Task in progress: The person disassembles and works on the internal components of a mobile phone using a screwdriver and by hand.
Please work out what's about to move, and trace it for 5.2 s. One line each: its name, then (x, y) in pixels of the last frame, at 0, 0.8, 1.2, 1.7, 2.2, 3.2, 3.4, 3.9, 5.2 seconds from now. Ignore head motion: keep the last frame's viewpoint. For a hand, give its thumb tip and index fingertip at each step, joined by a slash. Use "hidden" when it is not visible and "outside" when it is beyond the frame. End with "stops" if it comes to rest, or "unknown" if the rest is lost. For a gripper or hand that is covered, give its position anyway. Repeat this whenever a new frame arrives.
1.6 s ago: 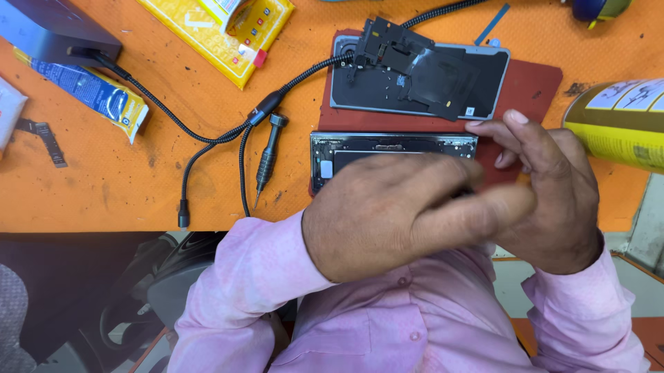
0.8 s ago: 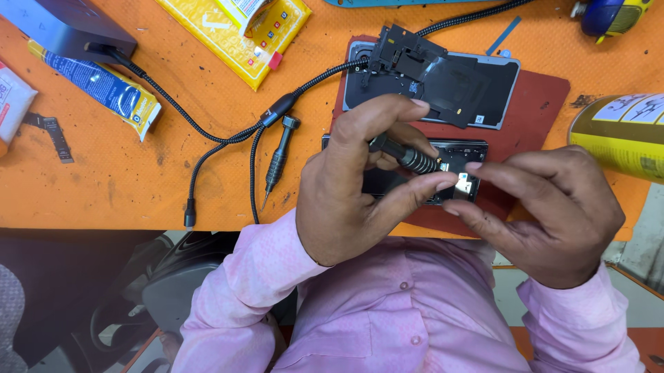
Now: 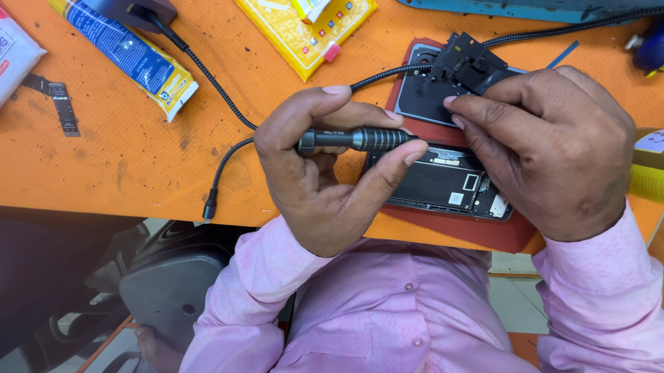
black precision screwdriver: (358, 140) (482, 177) (531, 184) (599, 193) hidden hidden hidden hidden (339, 128)
left hand: (415, 149)/(333, 105) (494, 190)/(503, 141) (522, 185)/(584, 135) (570, 196)/(639, 188) (556, 204)/(615, 168) (560, 188)/(635, 147) (556, 188)/(631, 139) (550, 193)/(629, 135) (388, 132)/(315, 97)
right hand: (463, 121)/(461, 103) (484, 222)/(565, 149) (485, 220)/(565, 145) (512, 204)/(563, 155) (488, 208)/(547, 176) (493, 210)/(524, 182) (490, 209)/(521, 184) (490, 209)/(520, 191) (472, 119)/(471, 106)

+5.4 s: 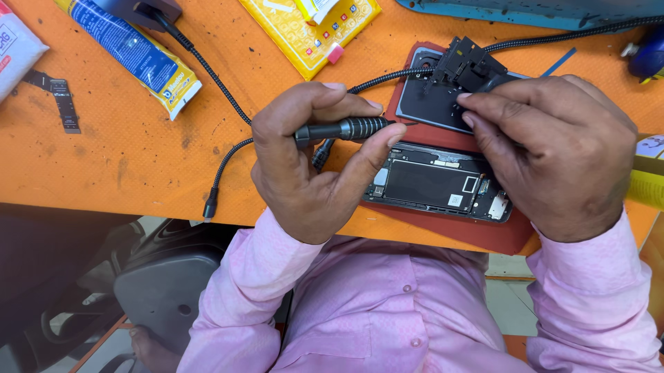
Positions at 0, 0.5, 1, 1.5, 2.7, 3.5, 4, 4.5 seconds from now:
black precision screwdriver: (348, 130) (393, 148) (471, 206) (545, 262) (552, 260) hidden hidden hidden
left hand: (393, 134)/(323, 93) (423, 158)/(396, 121) (515, 238)/(555, 197) (525, 272)/(582, 263) (546, 264)/(563, 260) (529, 259)/(589, 246) (526, 245)/(584, 235) (511, 243)/(553, 210)
right hand: (479, 119)/(477, 104) (519, 186)/(551, 154) (486, 222)/(553, 153) (498, 218)/(554, 149) (497, 219)/(571, 151) (519, 202)/(573, 143) (503, 208)/(577, 146) (490, 218)/(577, 143)

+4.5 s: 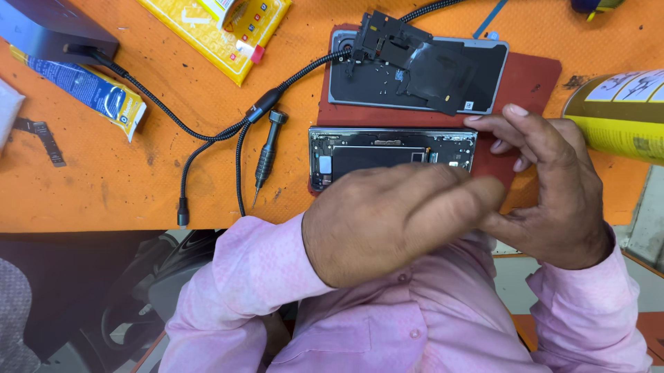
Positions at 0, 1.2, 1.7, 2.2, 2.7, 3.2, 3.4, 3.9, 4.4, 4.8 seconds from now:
black precision screwdriver: hidden (265, 150) (276, 160) (362, 166) (447, 173) (530, 179) (531, 180) hidden hidden hidden
left hand: (453, 228)/(486, 188) (315, 151)/(227, 131) (334, 162)/(229, 122) (449, 199)/(477, 156) (475, 182)/(516, 131) (502, 201)/(563, 185) (502, 190)/(534, 164) (504, 180)/(551, 151) (495, 182)/(528, 154) (498, 190)/(565, 170)
right hand: (453, 200)/(515, 109) (412, 112)/(399, 100) (480, 168)/(520, 118) (456, 192)/(502, 116) (458, 193)/(522, 120) (467, 202)/(484, 142) (470, 208)/(480, 139) (458, 198)/(486, 165) (458, 202)/(504, 145) (465, 192)/(480, 155)

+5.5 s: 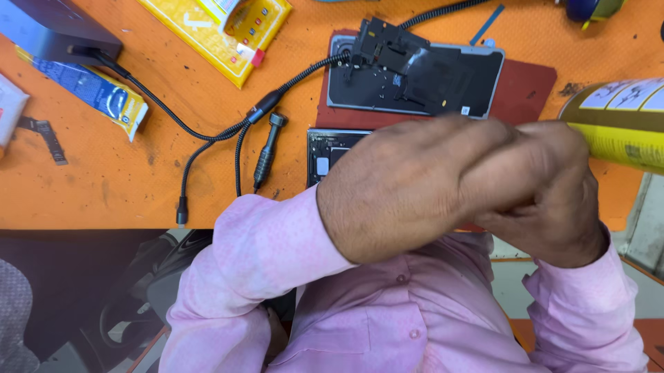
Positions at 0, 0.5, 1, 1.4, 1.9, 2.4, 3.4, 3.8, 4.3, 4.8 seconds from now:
black precision screwdriver: hidden (436, 162) (283, 180) (249, 182) (337, 198) (393, 207) (497, 224) (505, 228) hidden hidden
left hand: (480, 196)/(538, 143) (445, 189)/(449, 109) (339, 191)/(258, 137) (301, 184)/(208, 136) (376, 207)/(308, 159) (446, 213)/(458, 169) (473, 243)/(533, 225) (490, 243)/(523, 228) (484, 226)/(519, 212) (465, 219)/(504, 193)
right hand: (455, 208)/(494, 147) (442, 188)/(477, 158) (427, 134)/(427, 123) (403, 103)/(385, 87) (436, 200)/(484, 125) (437, 201)/(481, 114) (461, 208)/(513, 111) (462, 192)/(496, 114) (470, 176)/(505, 107) (461, 179)/(505, 113)

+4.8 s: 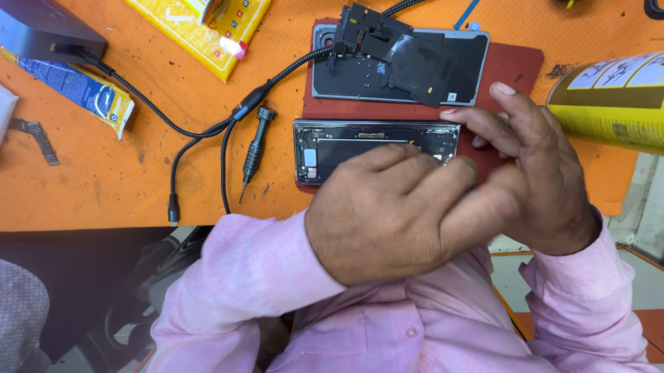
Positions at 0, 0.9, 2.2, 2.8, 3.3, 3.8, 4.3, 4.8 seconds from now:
black precision screwdriver: hidden hidden hidden (434, 164) (383, 152) (203, 148) (196, 178) (187, 133)
gray ribbed precision screwdriver: (254, 152) (254, 152) (254, 152) (254, 152) (254, 152) (254, 152) (254, 152) (250, 115)
left hand: (461, 208)/(501, 180) (463, 216)/(496, 182) (455, 186)/(458, 134) (454, 185)/(448, 121) (426, 178)/(383, 109) (280, 166)/(262, 137) (247, 185)/(225, 170) (237, 139)/(221, 136)
right hand: (460, 169)/(504, 97) (457, 167)/(507, 92) (442, 182)/(500, 93) (437, 186)/(495, 87) (440, 174)/(457, 160) (418, 101)/(415, 95) (409, 83)/(387, 69) (487, 122)/(469, 102)

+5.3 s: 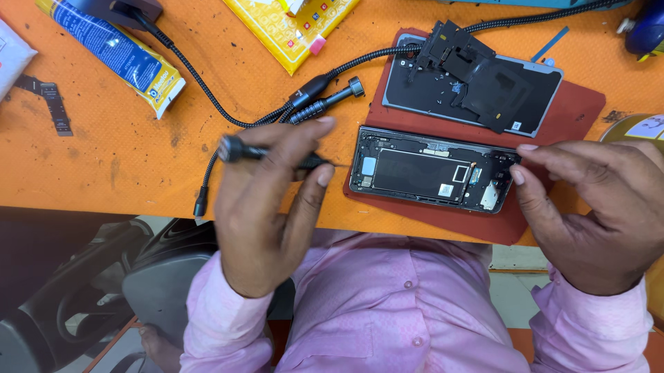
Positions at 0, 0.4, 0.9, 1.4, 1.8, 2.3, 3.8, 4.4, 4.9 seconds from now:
black precision screwdriver: (272, 155) (405, 225) (417, 194) hidden hidden hidden hidden hidden hidden
left hand: (324, 171)/(319, 130) (430, 239)/(409, 213) (422, 217)/(451, 184) (417, 180)/(427, 152) (431, 178)/(434, 154) (411, 183)/(431, 148) (417, 181)/(432, 148) stops
right hand: (523, 171)/(534, 157) (466, 213)/(485, 191) (470, 200)/(479, 186) (460, 181)/(493, 146) (457, 181)/(484, 140) (456, 180)/(477, 145) (470, 163)/(483, 140) (466, 163)/(467, 144) (464, 158)/(470, 142)

